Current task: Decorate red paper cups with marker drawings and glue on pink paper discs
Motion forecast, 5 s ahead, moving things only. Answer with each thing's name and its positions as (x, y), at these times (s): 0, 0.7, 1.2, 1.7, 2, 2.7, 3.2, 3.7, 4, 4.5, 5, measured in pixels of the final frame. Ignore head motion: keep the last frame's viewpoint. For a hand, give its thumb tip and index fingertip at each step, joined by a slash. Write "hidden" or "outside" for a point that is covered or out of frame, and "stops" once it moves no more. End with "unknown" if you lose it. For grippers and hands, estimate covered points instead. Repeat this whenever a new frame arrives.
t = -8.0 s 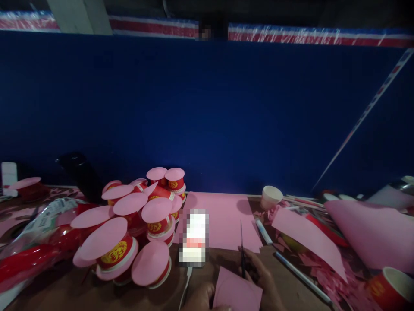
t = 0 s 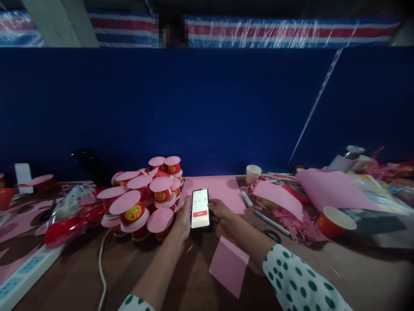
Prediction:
smartphone with lit screen: (200, 209) (214, 177) (213, 172) stops
small pink paper square: (229, 266) (229, 266) (229, 266) (229, 266) (229, 266) (229, 266) (229, 266) (226, 255) (230, 250) (225, 254) (225, 234)
right hand: (204, 202)/(202, 202) (219, 176)/(219, 171) (218, 170)/(217, 167) (218, 168)/(217, 165) (217, 168)/(216, 165) (223, 176)/(222, 173) (240, 247)/(233, 232) (233, 264)/(227, 239) (231, 219)/(228, 211) (223, 237)/(224, 227) (225, 221)/(226, 221)

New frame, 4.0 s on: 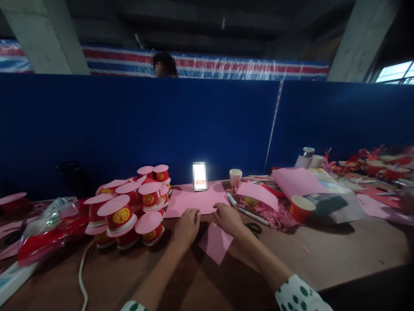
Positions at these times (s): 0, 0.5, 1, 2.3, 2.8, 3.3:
small pink paper square: (216, 243) (211, 247) (211, 228) (205, 211) (201, 211) (202, 211)
left hand: (198, 213)/(200, 211) (199, 218)/(203, 214) (198, 213)/(194, 206) (204, 216)/(203, 217) (203, 216)/(200, 212) (204, 217)/(200, 213)
right hand: (215, 213)/(213, 208) (210, 233)/(210, 223) (210, 216)/(212, 216) (217, 205)/(219, 208) (215, 206)/(217, 209) (224, 201)/(223, 206)

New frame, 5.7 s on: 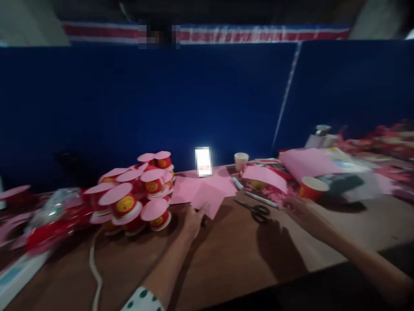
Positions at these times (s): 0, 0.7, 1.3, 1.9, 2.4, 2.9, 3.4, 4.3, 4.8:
black-handled scissors: (254, 209) (242, 198) (232, 188) (222, 206) (221, 207) (222, 206) (222, 206) (221, 206) (220, 203)
small pink paper square: (208, 200) (207, 200) (204, 198) (199, 196) (202, 196) stops
left hand: (209, 205)/(206, 206) (211, 205)/(207, 201) (206, 201)/(202, 196) (204, 199)/(199, 195) (204, 198)/(201, 194) (207, 199)/(204, 197) stops

